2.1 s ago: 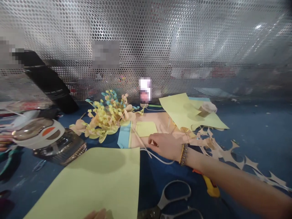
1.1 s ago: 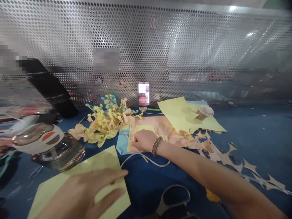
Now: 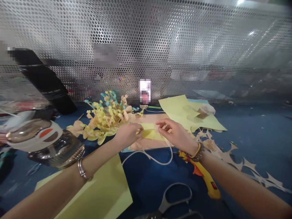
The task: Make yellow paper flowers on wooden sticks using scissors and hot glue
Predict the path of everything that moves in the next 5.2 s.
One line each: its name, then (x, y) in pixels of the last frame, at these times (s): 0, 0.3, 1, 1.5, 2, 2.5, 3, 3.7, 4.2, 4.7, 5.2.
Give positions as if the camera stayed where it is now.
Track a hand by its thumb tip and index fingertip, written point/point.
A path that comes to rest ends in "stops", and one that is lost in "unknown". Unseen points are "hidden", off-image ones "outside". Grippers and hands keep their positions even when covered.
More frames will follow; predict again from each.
small yellow paper square: (149, 131) (148, 131) (146, 135) (147, 136) (149, 139) (148, 136) (145, 135) (149, 138) stops
left hand: (141, 131)/(143, 132) (138, 128)/(141, 126) (132, 131)/(136, 124) (145, 140)/(140, 131) (146, 143)/(139, 133) (152, 149)/(145, 146) (149, 145)/(144, 143) (154, 152)/(151, 142) (154, 152)/(150, 141) (154, 153)/(150, 156) (155, 153)/(149, 154)
right hand: (160, 129)/(156, 125) (156, 137)/(152, 125) (158, 143)/(155, 138) (163, 143)/(158, 134) (155, 152)/(154, 147) (156, 149)/(155, 147) (163, 144)/(160, 142) (160, 156)/(155, 154) (155, 154)/(151, 152) (158, 155)/(155, 154) (157, 155)/(154, 155)

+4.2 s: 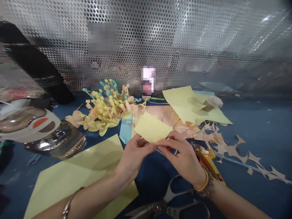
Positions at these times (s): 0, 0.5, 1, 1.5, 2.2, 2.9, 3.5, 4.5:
small yellow paper square: (152, 128) (154, 130) (154, 129) (127, 107) (124, 120) (150, 125) stops
yellow sheet with traced circles and cutouts: (183, 103) (183, 103) (183, 103) (183, 103) (183, 103) (184, 102) (170, 110) (107, 104)
left hand: (160, 145)/(155, 133) (160, 146)/(155, 148) (160, 145)/(154, 147) (137, 120)/(133, 119) (130, 134)/(128, 133) (148, 125)/(140, 115) (170, 117)/(168, 108) (116, 119)/(118, 112)
right hand: (161, 147)/(156, 145) (164, 147)/(160, 146) (163, 147)/(160, 147) (177, 140)/(170, 137) (193, 149)/(186, 144) (189, 110)/(189, 114) (172, 131)/(165, 127) (216, 117)/(213, 116)

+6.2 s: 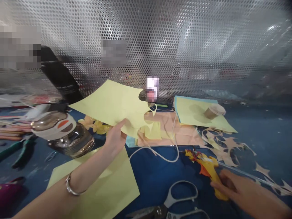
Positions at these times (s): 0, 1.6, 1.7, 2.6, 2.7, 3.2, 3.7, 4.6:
yellow sheet with traced circles and cutouts: (114, 106) (118, 94) (119, 95) (91, 80) (97, 89) (112, 116) (117, 118) (114, 124)
large gray-handled scissors: (167, 210) (168, 144) (168, 143) (192, 149) (195, 150) (193, 152) (190, 154) (191, 154)
left hand: (129, 120)/(127, 114) (133, 109)/(132, 106) (134, 109)/(132, 106) (105, 97)/(101, 90) (105, 102)/(102, 94) (105, 122)/(92, 105) (107, 129)/(103, 107) (120, 199)/(127, 175)

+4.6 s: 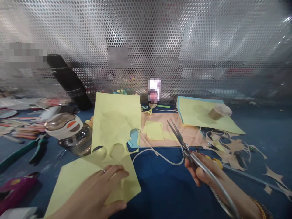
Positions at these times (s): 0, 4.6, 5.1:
plain large yellow paper sheet: (95, 184) (112, 117) (97, 114)
yellow sheet with traced circles and cutouts: (116, 125) (211, 180) (187, 157)
large gray-handled scissors: (191, 155) outside (276, 113)
left hand: (121, 197)/(129, 174) (138, 119)/(137, 118) (148, 131)/(156, 133)
right hand: (196, 167)/(190, 169) (232, 148)/(249, 140) unknown

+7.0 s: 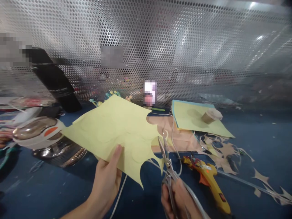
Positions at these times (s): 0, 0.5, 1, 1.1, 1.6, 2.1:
yellow sheet with traced circles and cutouts: (116, 134) (121, 137) (122, 137) (122, 138) (123, 138) (120, 138)
large gray-handled scissors: (169, 169) (171, 164) (173, 164) stops
left hand: (122, 146)/(121, 141) (133, 155)/(130, 148) (138, 160)/(132, 150) (137, 160)/(132, 150) (137, 160)/(130, 151) (134, 159)/(128, 150)
right hand: (175, 177)/(165, 204) (174, 166)/(161, 188) unknown

